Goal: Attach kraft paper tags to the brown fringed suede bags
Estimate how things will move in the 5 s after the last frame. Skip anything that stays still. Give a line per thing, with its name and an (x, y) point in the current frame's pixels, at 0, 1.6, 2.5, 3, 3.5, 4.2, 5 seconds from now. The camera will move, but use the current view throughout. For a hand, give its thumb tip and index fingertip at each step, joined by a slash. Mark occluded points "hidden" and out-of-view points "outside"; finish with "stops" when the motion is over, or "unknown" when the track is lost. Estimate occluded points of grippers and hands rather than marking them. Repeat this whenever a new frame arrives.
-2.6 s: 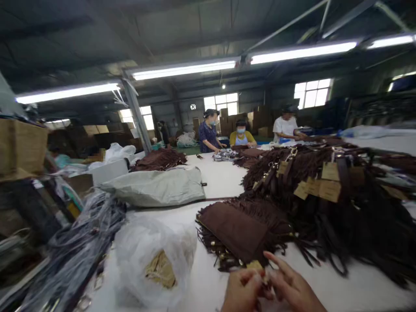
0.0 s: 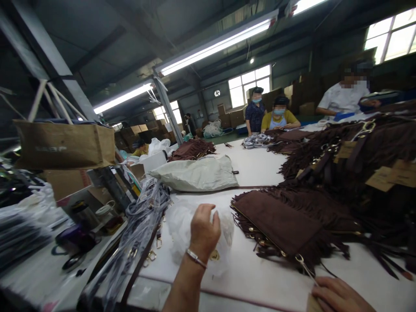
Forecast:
kraft paper tag: hidden hidden (331, 298) outside outside outside (315, 301)
brown wrist strap with metal clasp: hidden hidden (353, 266) (339, 276) (336, 308) (321, 268) (304, 256)
left hand: (213, 212)/(214, 207) (231, 193)/(235, 193) unknown

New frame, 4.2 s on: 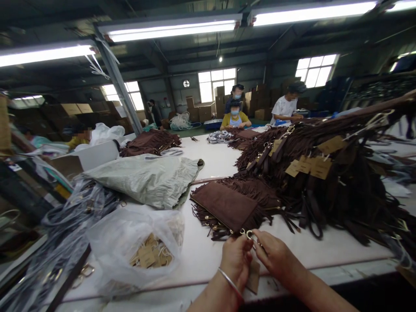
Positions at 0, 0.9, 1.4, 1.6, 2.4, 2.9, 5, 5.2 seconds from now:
brown fringed suede bag: (228, 204) (228, 204) (228, 204) (228, 204) (228, 204) (230, 203) (314, 135) (314, 135)
kraft paper tag: (254, 276) (247, 270) (249, 260) (250, 260) hidden hidden hidden hidden
brown wrist strap with metal clasp: (254, 242) (243, 235) (241, 242) (242, 241) (241, 237) (241, 238) hidden hidden
stack of brown fringed suede bags: hidden hidden hidden hidden hidden hidden (265, 186) (246, 195)
left hand: (250, 235)/(247, 237) (239, 238)/(243, 259) (235, 249)/(235, 257) (236, 244)/(239, 248) (235, 240)/(238, 248) (235, 230)/(239, 243) (258, 171)/(261, 170) (229, 210)/(227, 203)
right hand: (257, 244)/(250, 235) (248, 235)/(244, 225) (246, 241)/(240, 237) (248, 236)/(243, 229) (245, 236)/(240, 229) (246, 242)/(239, 231) unknown

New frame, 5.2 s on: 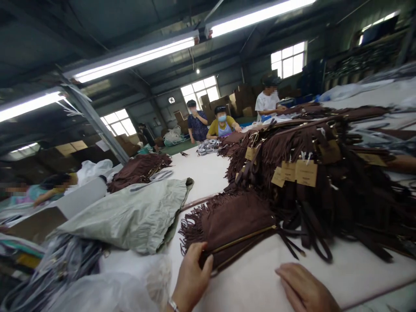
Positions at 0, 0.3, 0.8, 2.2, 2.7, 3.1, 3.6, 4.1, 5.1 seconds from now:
stack of brown fringed suede bags: (231, 225) (227, 227) (218, 236) (226, 240) stops
left hand: (210, 254)/(209, 243) (204, 272)/(210, 244) (188, 259)/(194, 249) outside outside outside outside outside (220, 308)/outside

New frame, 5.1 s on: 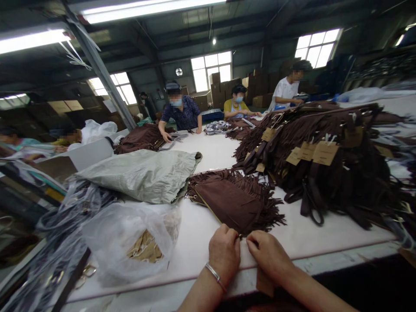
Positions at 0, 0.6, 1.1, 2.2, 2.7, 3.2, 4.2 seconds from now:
kraft paper tag: (265, 281) (250, 273) (250, 275) hidden hidden (254, 262) (254, 257)
left hand: (234, 239)/(238, 242) (234, 235)/(239, 234) (236, 237)/(240, 235) (236, 238)/(238, 233) (231, 240)/(232, 237) (227, 240)/(226, 241) (238, 266)/(240, 264)
right hand: (251, 240)/(248, 246) (244, 235)/(241, 241) (246, 236)/(243, 242) unknown

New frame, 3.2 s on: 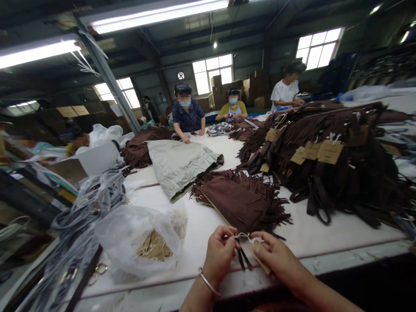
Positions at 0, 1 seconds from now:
left hand: (235, 237)/(234, 238) (247, 262)/(249, 260)
right hand: (252, 246)/(251, 238) (258, 250)/(256, 252)

